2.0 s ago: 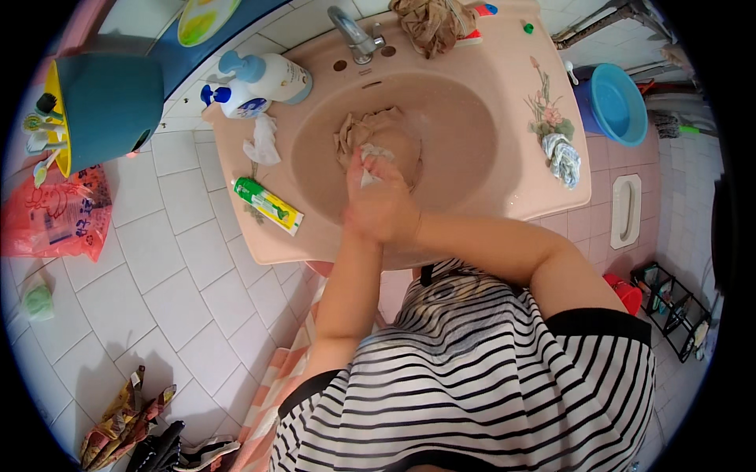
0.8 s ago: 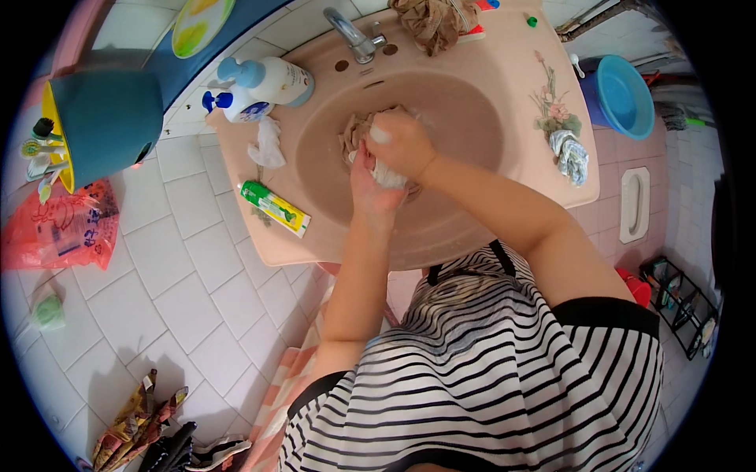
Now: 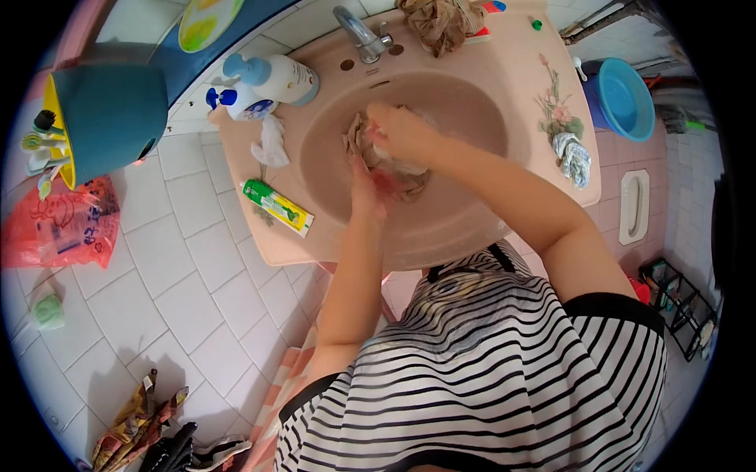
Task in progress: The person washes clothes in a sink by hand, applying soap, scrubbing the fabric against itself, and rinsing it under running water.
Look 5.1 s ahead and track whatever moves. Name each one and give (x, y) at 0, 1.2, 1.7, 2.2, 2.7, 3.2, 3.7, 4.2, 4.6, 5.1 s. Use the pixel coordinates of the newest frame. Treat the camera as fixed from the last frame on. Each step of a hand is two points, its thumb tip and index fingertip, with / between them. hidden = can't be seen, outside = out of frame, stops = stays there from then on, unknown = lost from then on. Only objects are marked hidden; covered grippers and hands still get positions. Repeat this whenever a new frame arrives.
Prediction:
small white cloth: (387, 151) (402, 173) (371, 159) (374, 178) (358, 154) (369, 150) (386, 165) (378, 191) (378, 175) (380, 196)
left hand: (352, 153)/(395, 163) (379, 138)/(400, 138) (348, 151)/(368, 152) (357, 142)/(360, 150) (349, 148)/(374, 140) (365, 140)/(395, 137) (357, 143)/(382, 129) (351, 142)/(355, 147) (365, 144)/(385, 137) (338, 165)/(355, 164)
right hand: (369, 140)/(370, 128) (387, 128)/(391, 134) (345, 205)/(348, 194) (391, 205)/(393, 188) (358, 201)/(366, 197) (361, 218)/(367, 213) (384, 141)/(389, 134) (373, 212)/(377, 198) (367, 177)/(373, 173) (340, 223)/(347, 210)

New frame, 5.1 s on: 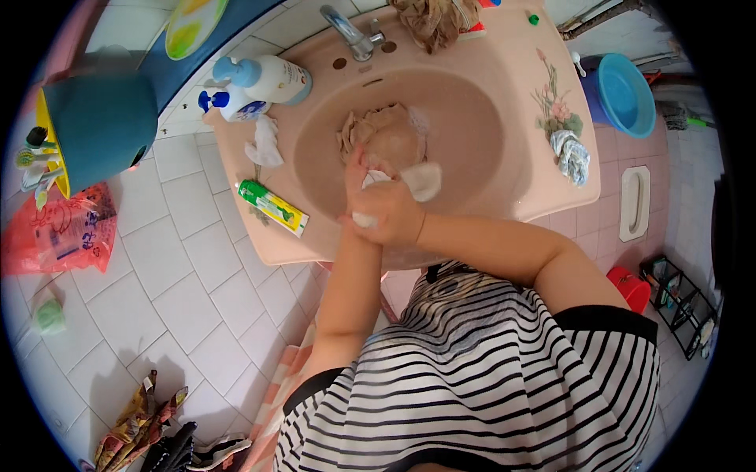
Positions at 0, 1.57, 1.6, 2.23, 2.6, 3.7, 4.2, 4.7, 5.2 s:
small white cloth: (392, 184) (380, 139) (377, 141) (375, 107) (393, 107) (409, 150) (398, 148) (394, 171) (407, 147)
left hand: (353, 151)/(370, 150) (386, 94)/(394, 95) (381, 96)/(388, 98) (346, 86)/(350, 82) (369, 93)/(373, 87) (385, 123)/(391, 130) (397, 129)/(416, 129) (387, 123)/(406, 120) (369, 127)/(406, 114)
right hand: (350, 208)/(359, 196) (384, 159)/(385, 152) (383, 171)/(382, 163) (371, 108)/(360, 96) (389, 107)/(380, 97) (418, 163)/(417, 148) (391, 156)/(400, 149) (385, 188)/(393, 177) (399, 132)/(410, 117)

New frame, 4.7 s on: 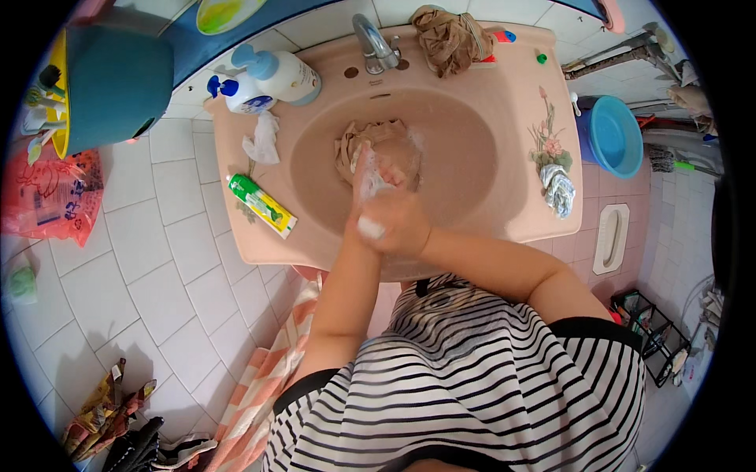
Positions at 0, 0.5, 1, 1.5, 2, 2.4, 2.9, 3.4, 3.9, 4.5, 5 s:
small white cloth: (373, 191) (386, 167) (376, 152) (372, 164) (389, 158) (393, 146) (397, 157) (409, 177) (410, 156) (426, 165) (423, 163)
left hand: (369, 143)/(387, 140) (351, 145)/(388, 135) (353, 159)/(378, 168) (371, 149)/(390, 152) (385, 141)/(390, 145) (387, 131)/(400, 128) (407, 140)/(422, 144) (402, 146)/(420, 148) (382, 148)/(412, 143) (404, 144)/(429, 141) (391, 143)/(419, 144)
right hand: (364, 207)/(373, 197) (380, 153)/(392, 138) (368, 159)/(372, 147) (361, 199)/(362, 192) (391, 58)/(386, 38) (393, 73)/(390, 56) (403, 178)/(403, 164) (401, 174)/(410, 166) (414, 154)/(420, 150) (419, 146)/(424, 148) (420, 155)/(417, 139)

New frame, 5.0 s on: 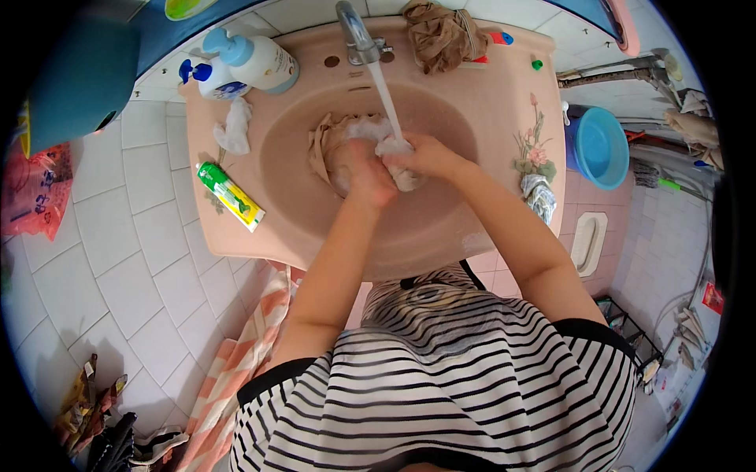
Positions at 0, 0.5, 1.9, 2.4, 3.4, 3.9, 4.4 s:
small white cloth: (398, 159) (376, 177) (393, 168) (388, 168) (410, 164) (388, 147) (390, 151)
left hand: (366, 137)/(396, 140) (376, 138)/(393, 133) (374, 142)/(382, 140) (374, 138)/(389, 134) (406, 132)/(420, 130) (378, 131)/(401, 127) (359, 120)/(383, 118)
right hand: (396, 152)/(395, 134) (363, 203)/(367, 190) (387, 177)/(399, 164) (376, 163)/(386, 161) (396, 127)/(402, 132) (388, 144)/(392, 147) (397, 177)/(399, 167)

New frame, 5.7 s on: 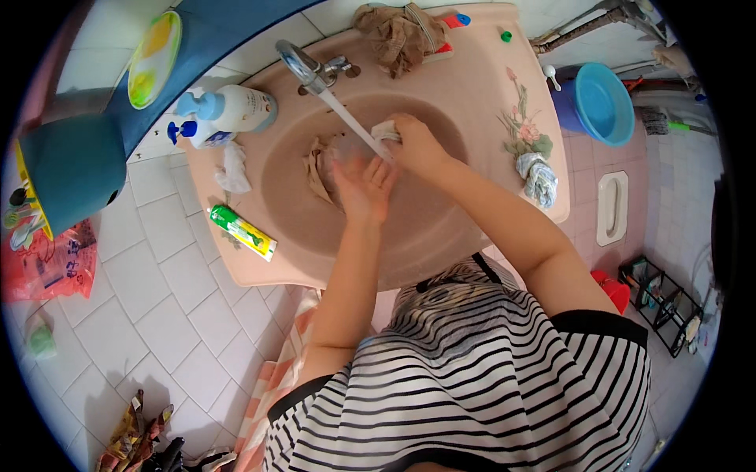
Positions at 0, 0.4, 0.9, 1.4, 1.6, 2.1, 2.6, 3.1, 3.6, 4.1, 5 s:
small white cloth: (385, 132) (385, 166) (396, 180) (401, 174) (410, 174) (412, 164) (407, 163) (409, 153) (384, 152) (395, 147) (374, 157)
left hand: (338, 158)/(368, 145) (361, 146)/(385, 138) (362, 155)/(377, 147) (370, 144)/(381, 136) (377, 149)/(389, 140) (395, 151)/(404, 152) (395, 154)/(403, 159) (398, 143)/(408, 139) (372, 154)/(388, 151) (384, 137)/(401, 133) (357, 149)/(388, 147)
right hand: (386, 142)/(379, 129) (372, 156)/(380, 156) (377, 145)/(378, 135) (345, 131)/(350, 143) (356, 138)/(356, 148) (249, 406)/(255, 397) outside/(226, 467) (377, 435)/(352, 423) (384, 167)/(396, 151) (382, 143)/(392, 143) (344, 203)/(344, 190)

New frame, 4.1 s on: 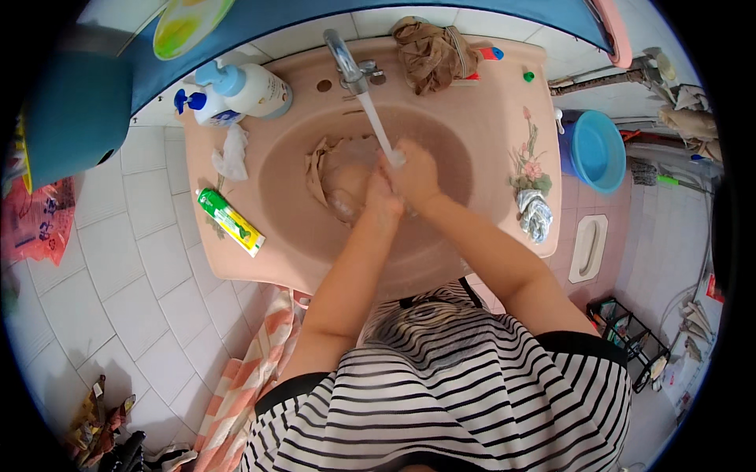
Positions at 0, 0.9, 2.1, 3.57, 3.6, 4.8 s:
small white cloth: (397, 162) (378, 169) (372, 166) (373, 179) (386, 176) (387, 181)
left hand: (386, 150)/(403, 149) (360, 158)/(391, 161) (343, 152)/(368, 140) (354, 151)/(374, 150) (362, 146)/(381, 144) (358, 145)/(384, 144)
right hand: (386, 156)/(396, 158) (343, 211)/(344, 198) (376, 156)/(378, 143) (378, 164)/(388, 164) (391, 148)/(402, 150) (381, 142)/(388, 147)

